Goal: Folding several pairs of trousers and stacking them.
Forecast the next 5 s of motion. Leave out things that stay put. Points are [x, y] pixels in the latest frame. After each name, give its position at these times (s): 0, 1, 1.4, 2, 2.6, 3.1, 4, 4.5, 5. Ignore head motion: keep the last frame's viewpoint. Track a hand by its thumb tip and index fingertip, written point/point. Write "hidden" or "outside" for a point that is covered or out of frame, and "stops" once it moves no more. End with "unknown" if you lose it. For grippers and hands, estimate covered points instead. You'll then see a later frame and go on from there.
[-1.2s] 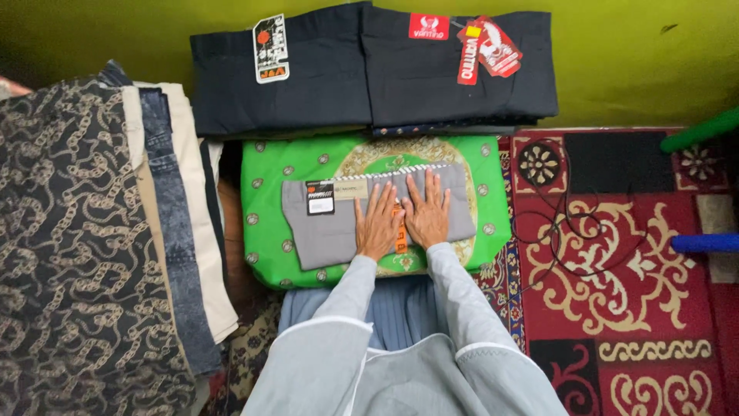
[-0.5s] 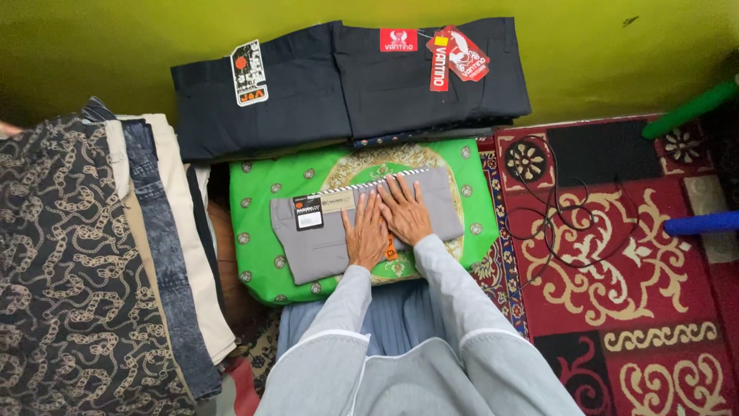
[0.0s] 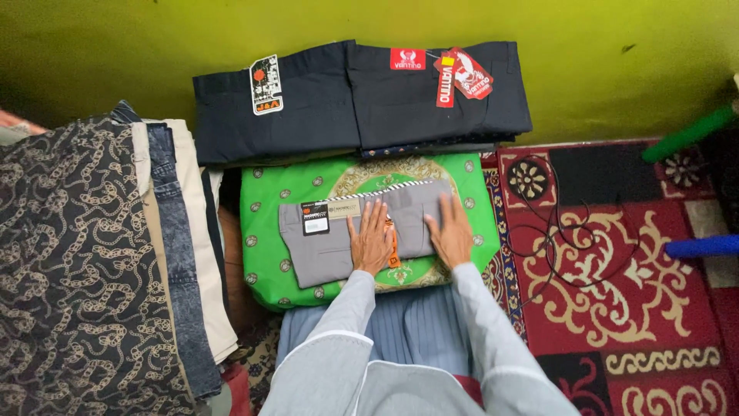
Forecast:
folded gray trousers: [369, 231] [377, 227] [370, 229] [369, 223] [319, 154] [281, 89] [267, 86] stops
left hand: [392, 228]/[385, 204] [312, 264]/[292, 253] [304, 260]/[299, 258] [330, 239]/[320, 251] [261, 169]/[248, 182] [235, 122]/[230, 128] [264, 126]/[230, 111] [260, 103]/[247, 93] [304, 98]/[299, 83]
right hand: [426, 217]/[441, 195] [448, 232]/[469, 224] [442, 233]/[447, 227] [431, 234]/[441, 231] [416, 172]/[420, 166] [359, 110]/[365, 105] [318, 92]/[318, 65] [301, 98]/[310, 80] [316, 82]/[323, 64]

